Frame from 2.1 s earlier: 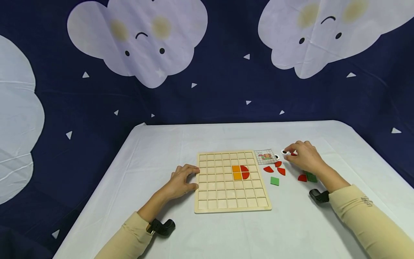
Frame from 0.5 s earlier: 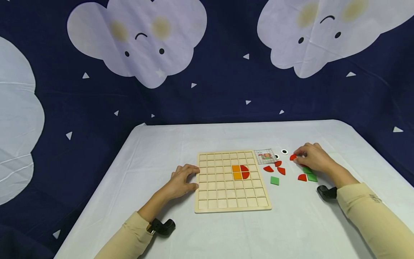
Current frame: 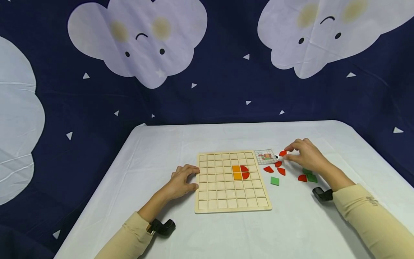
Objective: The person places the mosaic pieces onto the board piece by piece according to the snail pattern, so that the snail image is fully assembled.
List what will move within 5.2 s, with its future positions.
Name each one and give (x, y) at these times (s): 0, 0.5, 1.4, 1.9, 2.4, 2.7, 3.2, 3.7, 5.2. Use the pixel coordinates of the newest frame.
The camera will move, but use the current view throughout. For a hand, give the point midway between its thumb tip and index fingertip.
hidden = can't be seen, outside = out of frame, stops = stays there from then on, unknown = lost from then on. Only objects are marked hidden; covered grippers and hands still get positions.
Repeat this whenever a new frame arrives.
red quarter-circle mosaic piece: (283, 153) (252, 158) (227, 164) (228, 167) stops
right hand: (286, 155) (256, 159) (229, 165) (230, 168) (229, 170) (229, 171) (237, 161) (270, 159) (285, 173)

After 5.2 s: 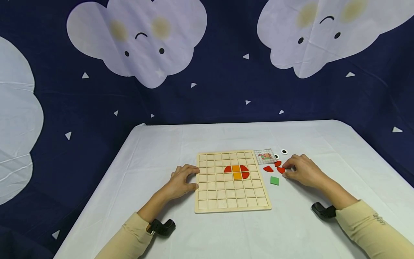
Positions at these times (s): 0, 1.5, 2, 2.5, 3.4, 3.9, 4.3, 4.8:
red quarter-circle mosaic piece: (281, 170) (234, 168) (228, 173) (228, 175) stops
right hand: (285, 172) (236, 170) (230, 175) (231, 178) (235, 171) (275, 162) (301, 168) (313, 175)

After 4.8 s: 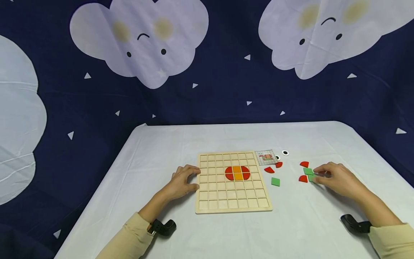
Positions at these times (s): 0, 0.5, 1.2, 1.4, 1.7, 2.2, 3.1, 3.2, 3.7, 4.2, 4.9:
green square mosaic piece: (312, 178) (312, 179) (303, 174) (288, 171) (266, 169) (243, 178) (239, 183) stops
right hand: (314, 176) (313, 180) (303, 176) (290, 173) (268, 170) (245, 180) (240, 186) (240, 186) (240, 186) (240, 187) (268, 169)

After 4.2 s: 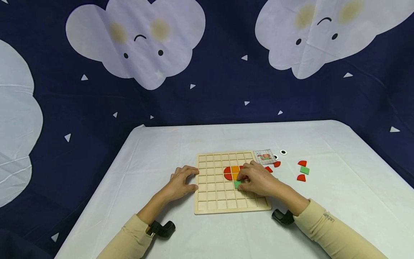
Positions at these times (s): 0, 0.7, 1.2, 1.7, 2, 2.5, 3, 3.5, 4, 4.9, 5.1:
red quarter-circle mosaic piece: (268, 169) (268, 169) (268, 169) (266, 169) (268, 171) (265, 172) (266, 172) (265, 173) (264, 172) (248, 180) (246, 183)
right hand: (239, 187) (266, 169) (275, 171) (269, 171) (274, 175) (270, 172) (268, 174) (266, 175) (264, 174) (247, 183) (246, 184)

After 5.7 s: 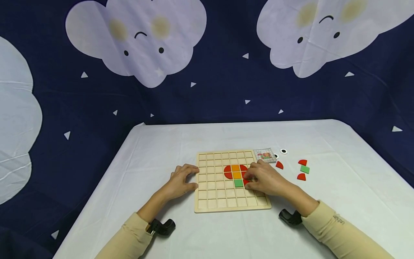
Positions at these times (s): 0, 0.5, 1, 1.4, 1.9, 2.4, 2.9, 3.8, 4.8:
green square mosaic piece: (275, 183) (275, 183) (275, 183) (276, 184) (276, 185) (262, 179) (237, 180) (229, 184) (229, 184)
right hand: (246, 184) (265, 171) (280, 180) (278, 186) (278, 186) (265, 181) (240, 183) (230, 186) (245, 177)

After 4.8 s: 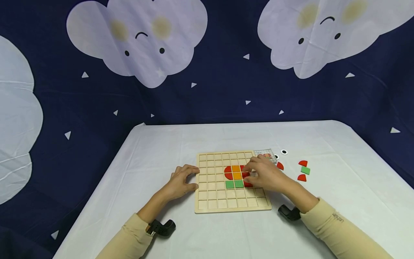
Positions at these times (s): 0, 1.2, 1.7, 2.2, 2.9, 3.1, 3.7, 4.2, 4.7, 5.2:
red quarter-circle mosaic piece: (302, 178) (302, 177) (298, 177) (291, 175) (236, 177) (227, 181) (221, 184) stops
right hand: (245, 178) (306, 181) (300, 181) (294, 177) (238, 180) (229, 183) (223, 186) (223, 187) (226, 183) (271, 167)

